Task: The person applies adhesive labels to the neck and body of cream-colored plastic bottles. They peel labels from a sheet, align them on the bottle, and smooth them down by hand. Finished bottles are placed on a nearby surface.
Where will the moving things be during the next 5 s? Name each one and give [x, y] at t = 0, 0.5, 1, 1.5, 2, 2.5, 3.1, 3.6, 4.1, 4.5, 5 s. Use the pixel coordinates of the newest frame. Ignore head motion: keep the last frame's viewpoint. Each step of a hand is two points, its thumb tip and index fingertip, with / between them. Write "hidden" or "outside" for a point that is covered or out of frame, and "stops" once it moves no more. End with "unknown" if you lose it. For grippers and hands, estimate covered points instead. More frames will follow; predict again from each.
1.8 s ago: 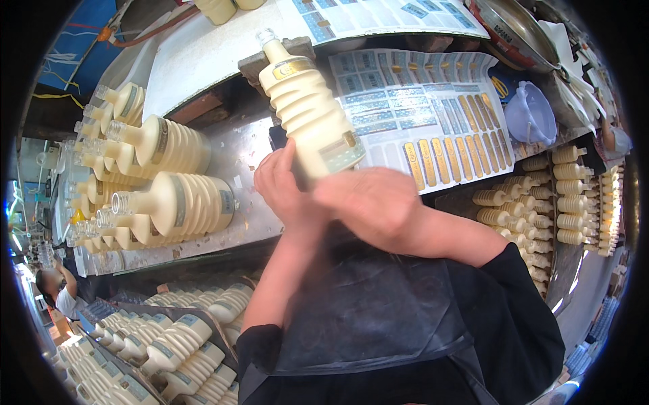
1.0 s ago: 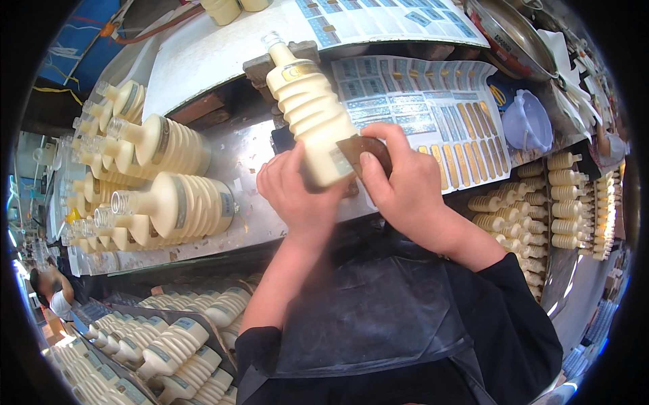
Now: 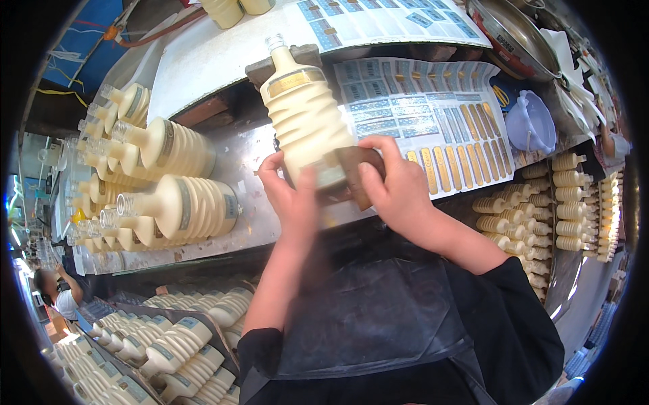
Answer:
brown scraper card: [358, 172] [362, 171] [343, 180] [352, 172] [406, 187] [449, 200] hidden hidden [420, 229] [420, 229] [421, 234]
blue dotted strip label: [377, 135] [377, 135] [377, 135] [377, 135] [377, 135] [377, 135] [380, 136] [384, 159] [394, 183] stops
left hand: [307, 167]/[279, 154] [296, 165]/[277, 152] [292, 170]/[277, 152] [312, 182]/[281, 152] [320, 181]/[278, 149] [314, 178]/[302, 147] [319, 184]/[299, 151] [330, 186]/[314, 159] [388, 210]/[390, 194] [389, 199]/[386, 188] [388, 209]/[386, 203]
right hand: [363, 167]/[363, 146] [369, 166]/[370, 144] [353, 173]/[351, 152] [359, 166]/[357, 144] [346, 197]/[338, 186] [443, 173]/[437, 181] [398, 164]/[393, 136] [398, 204]/[394, 178] [401, 198]/[402, 197] [402, 196]/[397, 188] [401, 210]/[402, 200]

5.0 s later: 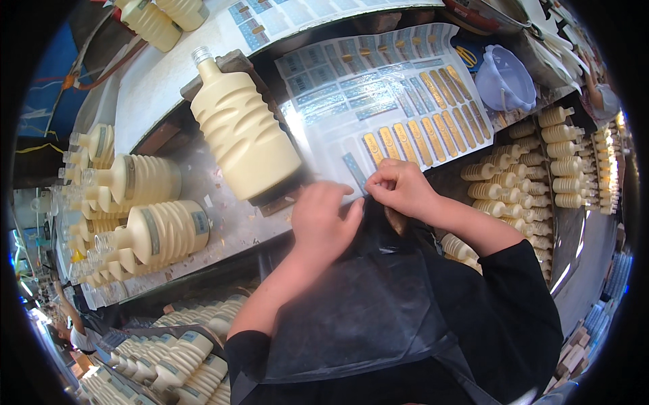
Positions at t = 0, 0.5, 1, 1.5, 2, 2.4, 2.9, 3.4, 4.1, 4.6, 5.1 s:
cream ribbed bottle: [243, 130] [243, 130] [243, 130] [243, 130] [243, 130] [243, 130] [244, 130] [247, 131] [249, 132] [256, 130] [262, 128]
brown scraper card: [396, 220] [398, 212] [377, 225] [309, 147] [291, 117] [289, 118] [299, 108] [286, 122] [290, 120] [305, 105] [312, 114]
blue dotted strip label: [355, 173] [357, 174] [320, 166] [220, 116] [219, 101] [221, 98] [231, 102] [226, 103] [223, 104] [228, 99] [229, 98]
left hand: [352, 200]/[347, 194] [350, 190]/[339, 179] [311, 172]/[313, 155] [207, 119]/[209, 118] [197, 114]/[199, 111] [203, 105]/[207, 104] [198, 113]/[208, 105] [210, 107]/[217, 103] [202, 113]/[213, 102] [205, 121]/[215, 107] [246, 123]/[219, 108]
right hand: [370, 197]/[370, 187] [370, 182]/[359, 178] [349, 178]/[320, 161] [254, 119]/[257, 123] [250, 85]/[259, 90] [251, 85]/[259, 90] [265, 77]/[268, 78] [236, 93]/[257, 81] [245, 93]/[257, 81] [264, 71]/[262, 77] [270, 84]/[264, 84]

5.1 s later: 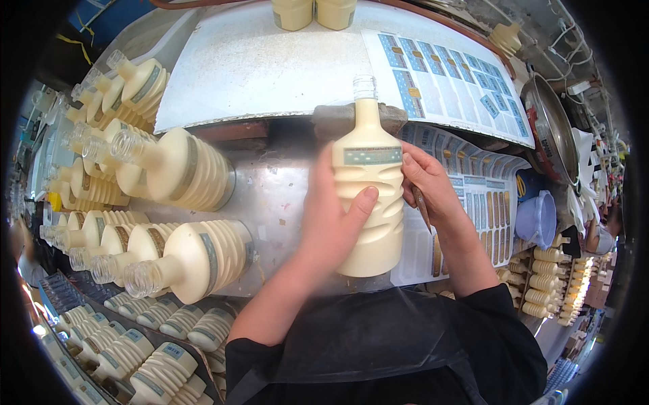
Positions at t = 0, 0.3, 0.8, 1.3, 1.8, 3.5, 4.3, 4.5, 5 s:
cream ribbed bottle: [368, 192] [363, 194] [360, 195] [360, 195] [354, 195] [362, 195] stops
brown scraper card: [421, 206] [417, 211] [403, 211] [403, 210] [408, 224] [416, 219] [406, 205] [410, 203] [421, 203]
blue dotted strip label: [372, 156] [366, 158] [359, 158] [361, 158] [351, 156] [365, 155] [359, 156] [360, 155] [366, 156]
left hand: [373, 190]/[334, 144] [361, 190]/[323, 144] [332, 147]/[331, 136] [331, 148]/[328, 134] [341, 161]/[320, 130] [361, 179]/[306, 136] [329, 143]/[327, 134] [323, 146]/[327, 134] [337, 170]/[323, 141]
right hand: [399, 155]/[382, 143] [401, 160]/[383, 143] [380, 151]/[381, 141] [387, 146]/[378, 138] [399, 162]/[382, 144] [404, 164]/[391, 146] [382, 142]/[370, 139] [387, 144]/[372, 140] [409, 142]/[386, 145]

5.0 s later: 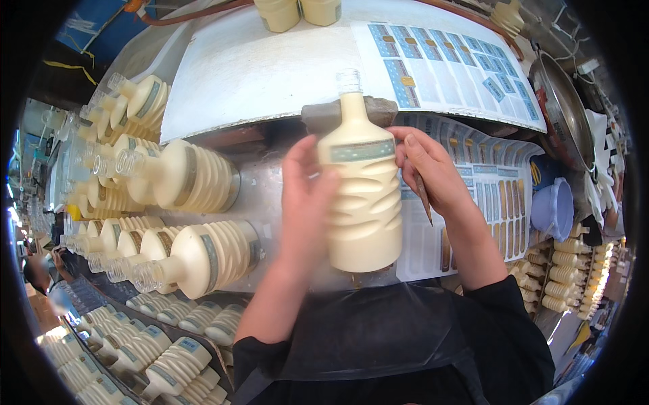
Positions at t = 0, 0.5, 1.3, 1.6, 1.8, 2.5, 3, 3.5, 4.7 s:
brown scraper card: [423, 196] [422, 210] [406, 202] [405, 201] [413, 179] [388, 142] [367, 114] [384, 115] [405, 191]
blue dotted strip label: [361, 151] [357, 153] [351, 153] [352, 154] [353, 152] [367, 150] [348, 155] [356, 154] [354, 154]
left hand: [330, 168]/[317, 139] [353, 181]/[327, 142] [312, 145]/[319, 134] [315, 142]/[322, 134] [294, 140]/[319, 131] [286, 146]/[327, 134] [327, 147]/[322, 135] [337, 146]/[322, 136] [339, 140]/[326, 126]
right hand: [406, 133]/[384, 138] [401, 154]/[378, 150] [376, 139]/[374, 136] [377, 136]/[373, 135] [405, 127]/[394, 128] [353, 202]/[348, 199] [380, 111]/[380, 81] [393, 114]/[396, 85] [375, 139]/[360, 145]

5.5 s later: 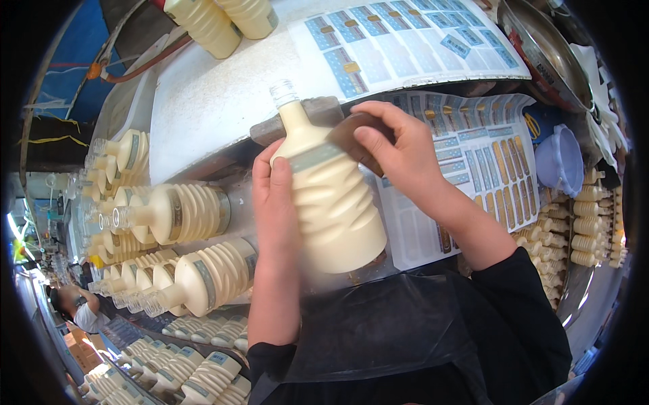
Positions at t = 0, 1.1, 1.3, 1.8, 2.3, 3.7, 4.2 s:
cream ribbed bottle: [327, 192] [330, 187] [330, 187] [329, 194] [328, 192] [360, 238] [333, 186]
brown scraper card: [358, 140] hidden hidden [269, 109] [314, 105] [249, 124] [334, 108]
blue dotted strip label: [313, 157] [325, 150] [325, 151] [306, 160] [312, 159] hidden [321, 151]
left hand: [276, 156]/[287, 142] [256, 164]/[291, 136] [253, 166]/[292, 136] [263, 159]/[290, 137] [310, 182]/[281, 148] [359, 201]/[297, 154] [297, 154]/[291, 135]
right hand: [360, 131]/[355, 111] [312, 215]/[303, 209] [315, 214]/[295, 202] [286, 116]/[275, 81] [323, 105]/[317, 70] [258, 132]/[256, 104] [344, 107]/[342, 71]

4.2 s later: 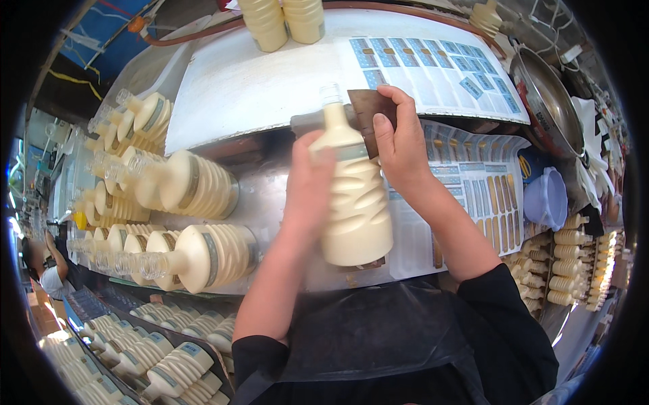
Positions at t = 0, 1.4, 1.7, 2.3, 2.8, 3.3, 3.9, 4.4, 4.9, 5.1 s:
brown scraper card: [369, 116] hidden [434, 241] [411, 258] [394, 269] [394, 268] [393, 268] [399, 213] [392, 265] [391, 266]
blue dotted strip label: [347, 153] [334, 149] [340, 142] stops
blue barcode label: [471, 88] [462, 104] [413, 203] [369, 246] [362, 244] stops
left hand: [328, 149]/[321, 134] [335, 230]/[297, 190] [337, 241]/[310, 208] [342, 226]/[310, 201] [347, 236]/[309, 203] [343, 236]/[308, 202] [345, 240]/[307, 203] [355, 244]/[310, 202] [347, 234]/[308, 202] [348, 235]/[309, 202]
right hand: [378, 118]/[382, 88] [467, 120]/[465, 110] [414, 200]/[411, 193] [385, 258]/[381, 245] [367, 235]/[381, 198] [367, 233]/[379, 198] [365, 233]/[380, 199] [399, 210]/[397, 190] [370, 227]/[385, 194] [368, 229]/[386, 193]

